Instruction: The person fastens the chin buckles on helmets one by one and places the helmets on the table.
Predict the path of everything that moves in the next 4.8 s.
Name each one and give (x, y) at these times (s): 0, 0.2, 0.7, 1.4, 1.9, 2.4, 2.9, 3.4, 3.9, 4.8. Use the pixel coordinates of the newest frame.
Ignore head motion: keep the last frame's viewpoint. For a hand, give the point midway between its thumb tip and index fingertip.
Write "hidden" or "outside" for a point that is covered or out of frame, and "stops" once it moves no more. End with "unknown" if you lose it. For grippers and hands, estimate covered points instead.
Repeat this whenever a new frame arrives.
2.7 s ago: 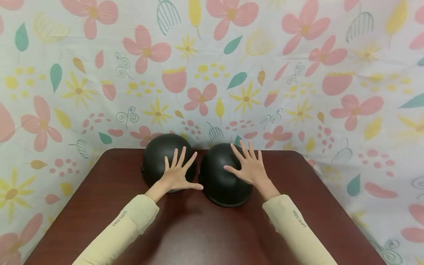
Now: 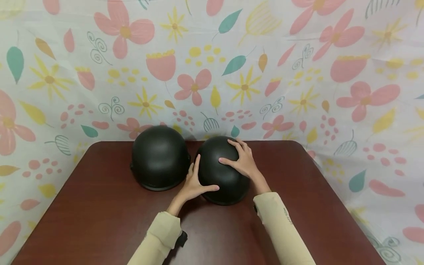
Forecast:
black helmet: (223, 171) (224, 171) (225, 176) (225, 174) (221, 168) (221, 164) (222, 163) stops
left hand: (215, 170) (215, 171) (215, 174) (217, 167) (216, 153) (216, 148) (216, 149) (209, 153) (207, 153) (211, 152)

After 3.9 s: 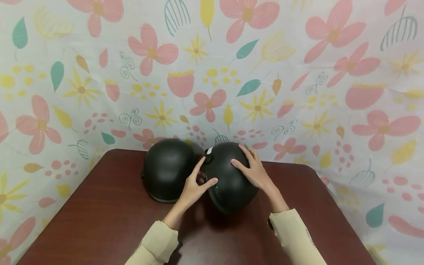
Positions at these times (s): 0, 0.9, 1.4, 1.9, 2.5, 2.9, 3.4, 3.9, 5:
left hand: (217, 167) (221, 166) (221, 169) (223, 171) (222, 172) (224, 171) (225, 170) (226, 172) (231, 181)
right hand: (244, 152) (250, 152) (250, 152) (253, 153) (255, 153) (257, 154) (258, 155) (260, 160) (247, 160)

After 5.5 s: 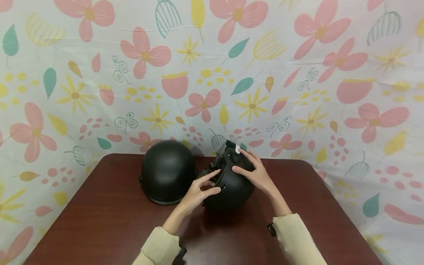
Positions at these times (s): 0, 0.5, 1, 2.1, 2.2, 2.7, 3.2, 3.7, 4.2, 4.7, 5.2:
left hand: (227, 178) (226, 181) (232, 182) (237, 184) (235, 184) (230, 187) (230, 189) (226, 187) (222, 187) (218, 181) (214, 177)

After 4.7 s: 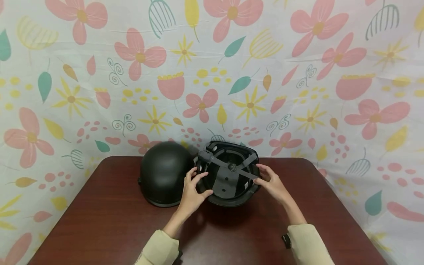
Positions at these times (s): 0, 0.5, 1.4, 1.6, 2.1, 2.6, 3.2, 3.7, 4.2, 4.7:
black helmet: (229, 174) (232, 178) (233, 178) (234, 178) (231, 178) (231, 178) (233, 181) (234, 183) (236, 184) (239, 184)
left hand: (217, 182) (212, 177) (214, 178) (210, 173) (201, 166) (204, 167) stops
right hand: (263, 172) (267, 170) (265, 162) (261, 157) (236, 146) (220, 144) (213, 154) (214, 160) (214, 163) (216, 164)

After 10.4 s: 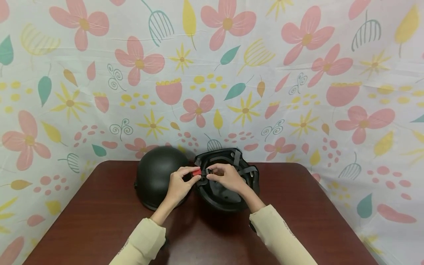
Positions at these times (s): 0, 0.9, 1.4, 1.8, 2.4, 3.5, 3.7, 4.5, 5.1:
left hand: (208, 172) (212, 174) (212, 176) (214, 176) (218, 185) (213, 189) (211, 187) (207, 185) (205, 179)
right hand: (213, 173) (214, 176) (215, 176) (218, 177) (227, 179) (245, 174) (252, 170) (263, 172) (259, 179)

